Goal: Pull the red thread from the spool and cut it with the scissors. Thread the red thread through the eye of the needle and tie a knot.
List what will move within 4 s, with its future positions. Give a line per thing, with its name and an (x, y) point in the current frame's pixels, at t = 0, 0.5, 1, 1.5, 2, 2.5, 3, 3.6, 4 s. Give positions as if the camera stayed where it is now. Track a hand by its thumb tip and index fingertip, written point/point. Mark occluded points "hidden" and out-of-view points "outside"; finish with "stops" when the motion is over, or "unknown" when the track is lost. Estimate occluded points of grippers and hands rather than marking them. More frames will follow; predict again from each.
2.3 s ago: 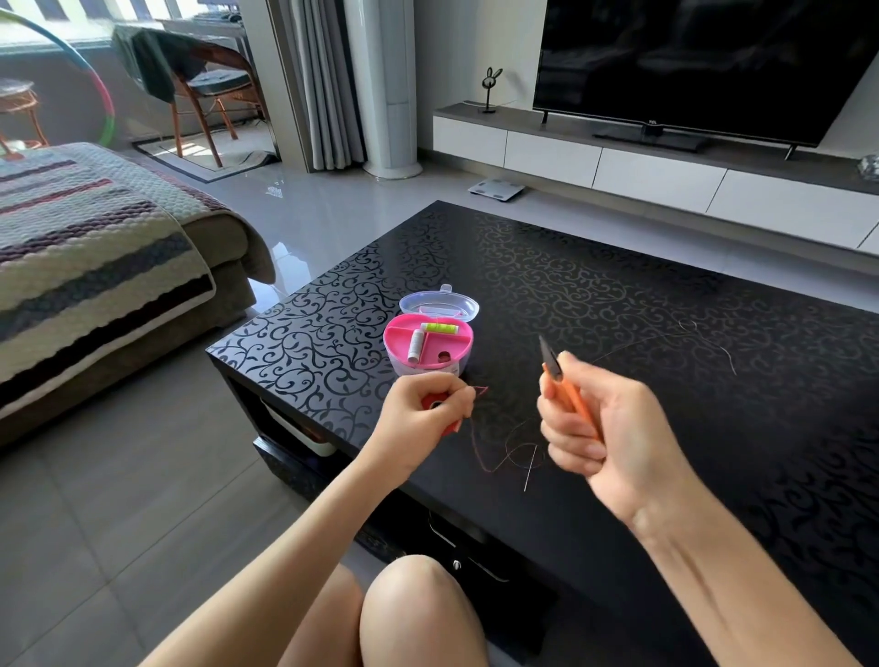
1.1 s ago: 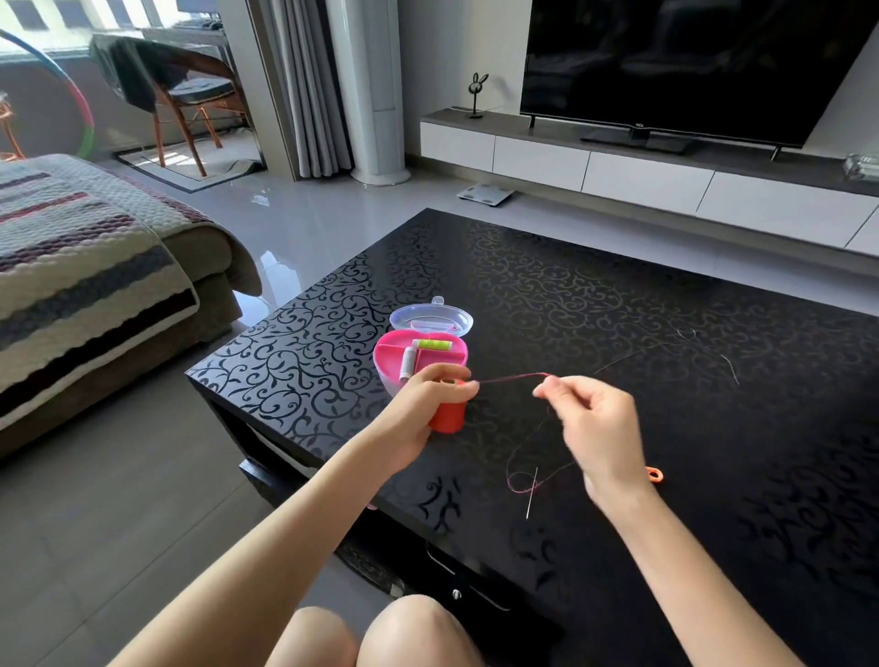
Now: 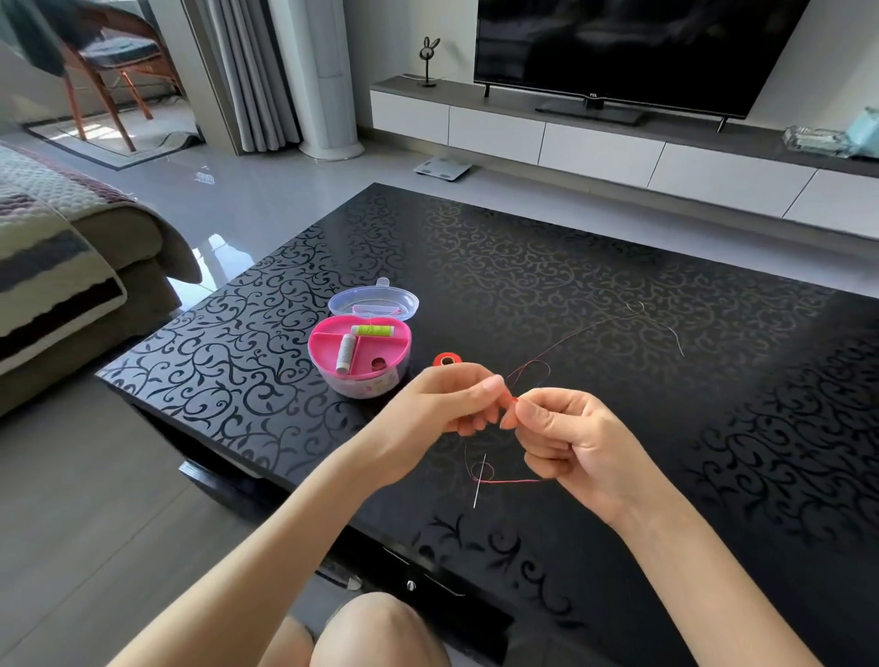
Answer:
length of red thread: (510, 404) (512, 401) (509, 373) (519, 319) (651, 287) (625, 300) (573, 385) (538, 438) (645, 536)
left hand: (502, 379)/(511, 413) (446, 361)/(445, 395) (350, 324)/(361, 338) (492, 309)/(489, 343) (389, 280)/(387, 261) (602, 337)/(610, 379) (338, 381)/(345, 404) (346, 356)/(352, 379) (476, 457)/(451, 476)
right hand: (512, 404)/(503, 430) (538, 420)/(525, 446) (561, 373)/(554, 412) (527, 307)/(527, 347) (876, 141)/(840, 193) (695, 116)/(688, 123) (714, 341)/(693, 346) (741, 497)/(736, 506) (427, 496)/(426, 430)

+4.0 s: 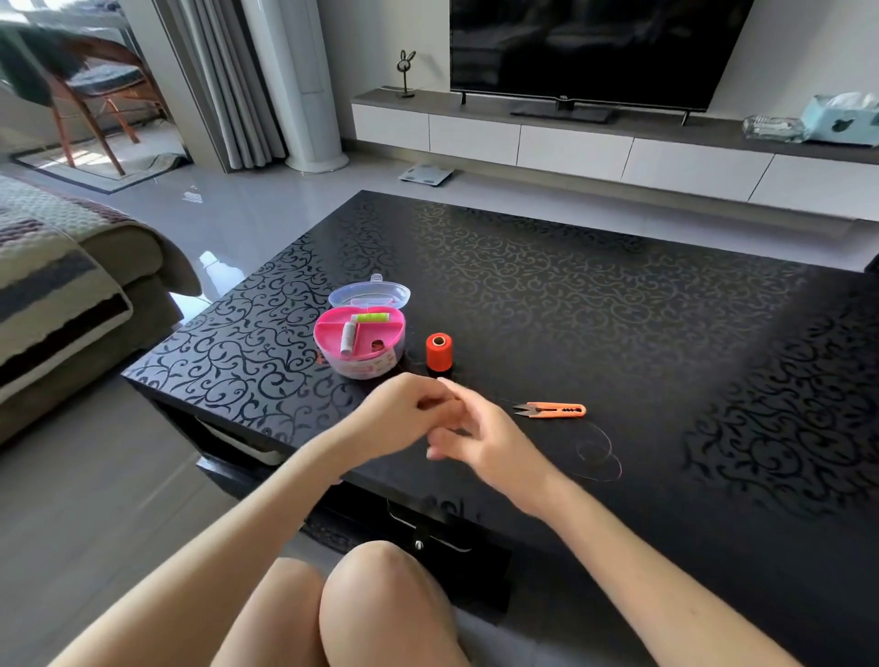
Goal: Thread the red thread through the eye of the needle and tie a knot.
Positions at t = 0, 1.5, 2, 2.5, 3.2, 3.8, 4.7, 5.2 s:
length of red thread: (600, 454) (586, 454) (585, 450) (588, 447) (524, 478) (532, 474) (522, 470) (566, 428)
silver sewing needle: (470, 437) (470, 437) (470, 437) (470, 437) (470, 437) (487, 427) (473, 440) (452, 447)
left hand: (462, 406)/(444, 425) (453, 422)/(448, 458) (449, 424)/(442, 455) (474, 429)/(471, 450) (461, 423)/(455, 437) (459, 437)/(468, 426) (478, 425)/(491, 424) (467, 420)/(466, 434)
right hand: (423, 438)/(420, 388) (460, 442)/(454, 451) (470, 442)/(467, 452) (481, 438)/(479, 449) (509, 436)/(509, 449) (527, 426)/(524, 434) (500, 420)/(498, 427) (471, 435)/(469, 405)

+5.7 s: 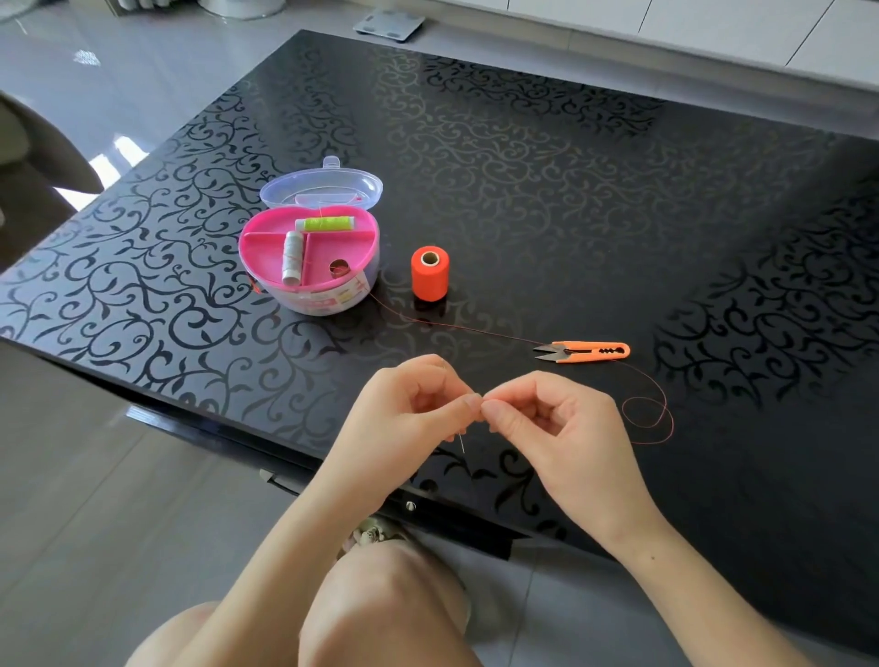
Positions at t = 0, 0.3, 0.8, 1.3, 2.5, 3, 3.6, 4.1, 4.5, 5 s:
silver sewing needle: (461, 441) (468, 430) (482, 416) (480, 417) (481, 421) (483, 420) (485, 423) (486, 422) (488, 423) (452, 397)
left hand: (489, 402)/(486, 424) (457, 406)/(483, 402) (490, 420)/(492, 401) (497, 423)/(501, 404) (501, 423)/(502, 408) (501, 424)/(501, 408) (500, 426)/(503, 409) (503, 426)/(503, 410) (502, 426)/(507, 410) (465, 395)/(472, 349)
right hand: (481, 407)/(474, 408) (504, 380)/(498, 390) (503, 370)/(495, 375) (503, 385)/(506, 330) (494, 390)/(499, 338) (501, 387)/(505, 340) (498, 391)/(501, 342) (498, 394)/(499, 343) (498, 394)/(499, 343) (505, 395)/(502, 349)

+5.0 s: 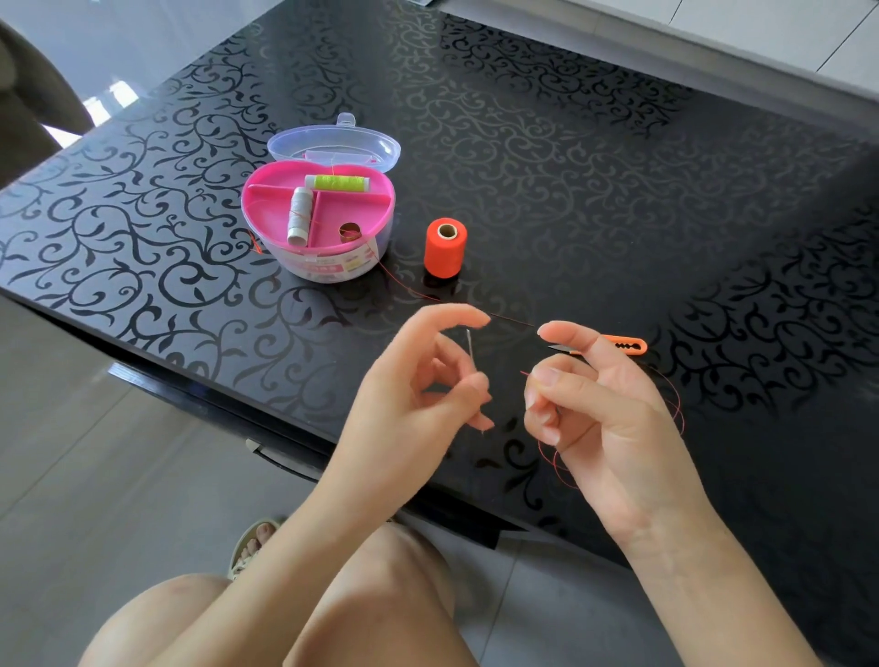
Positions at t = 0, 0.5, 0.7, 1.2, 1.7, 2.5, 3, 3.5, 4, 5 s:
length of red thread: (677, 407) (681, 404) (679, 403) (677, 405) (558, 455) (532, 446) (530, 447) (530, 447) (530, 447) (566, 487)
silver sewing needle: (475, 378) (487, 390) (474, 389) (465, 350) (493, 398) (500, 399) (498, 401) (500, 402) (501, 403) (559, 438)
left hand: (480, 378)/(496, 328) (518, 379)/(528, 384) (502, 359)/(501, 385) (485, 355)/(486, 400) (502, 397)/(497, 332) (509, 401)/(507, 380) (505, 403)/(509, 381) (506, 405)/(514, 382) (506, 406)/(515, 382) (553, 326)/(558, 349)
right hand: (529, 382)/(526, 332) (522, 389)/(517, 350) (505, 395)/(501, 360) (499, 379)/(495, 399) (522, 376)/(515, 388) (510, 365)/(505, 379) (507, 366)/(502, 378) (500, 365)/(501, 383) (503, 363)/(503, 383) (556, 351)/(516, 394)

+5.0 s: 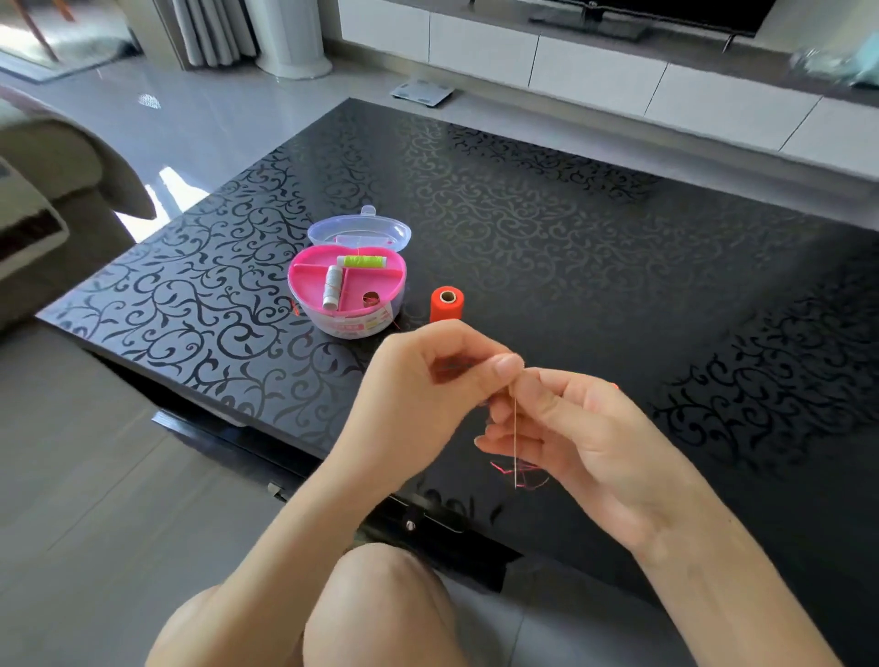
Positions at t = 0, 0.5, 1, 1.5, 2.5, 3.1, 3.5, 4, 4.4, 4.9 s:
length of red thread: (522, 474) (527, 358) (611, 615) outside (456, 2) (526, 2) outside hidden hidden (742, 285)
silver sewing needle: (515, 437) (730, 464) outside hidden hidden hidden hidden hidden hidden hidden
left hand: (514, 363)/(515, 378) (271, 252)/(275, 285) (759, 173)/(747, 137) unknown
right hand: (510, 377)/(486, 408) (676, 426)/(603, 365) (686, 239)/(703, 180) (809, 186)/(626, 225) unknown

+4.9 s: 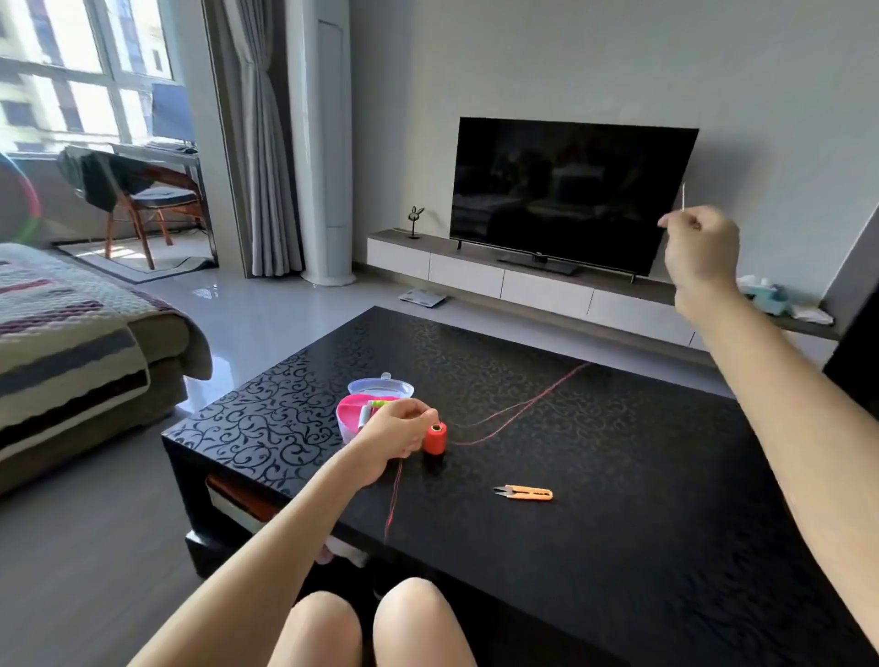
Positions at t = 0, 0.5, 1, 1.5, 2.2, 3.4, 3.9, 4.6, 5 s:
orange thread snips: (525, 492) (525, 492) (525, 492) (525, 492) (525, 492) (501, 499) (469, 569) (478, 547) (490, 536)
length of red thread: (536, 400) (436, 513) (500, 430) (524, 503) (519, 554) (497, 548) (528, 550) (536, 548) (542, 543)
silver sewing needle: (683, 199) (463, 411) (564, 388) (573, 475) (556, 528) (547, 510) stops
left hand: (436, 415)/(433, 425) (448, 426)/(445, 433) (408, 462)/(403, 471) (417, 496)/(414, 506) (408, 497)/(409, 485) (430, 525)/(430, 525) (440, 523)/(443, 514) (462, 520)/(483, 519) (480, 507)/(473, 527)
right hand: (675, 225)/(653, 222) (438, 428)/(440, 454) (526, 407)/(529, 425) (564, 488)/(573, 507) (567, 536)/(567, 535) (503, 501)/(491, 508) (465, 543)/(443, 567) (474, 524)/(457, 543) (486, 516)/(471, 531)

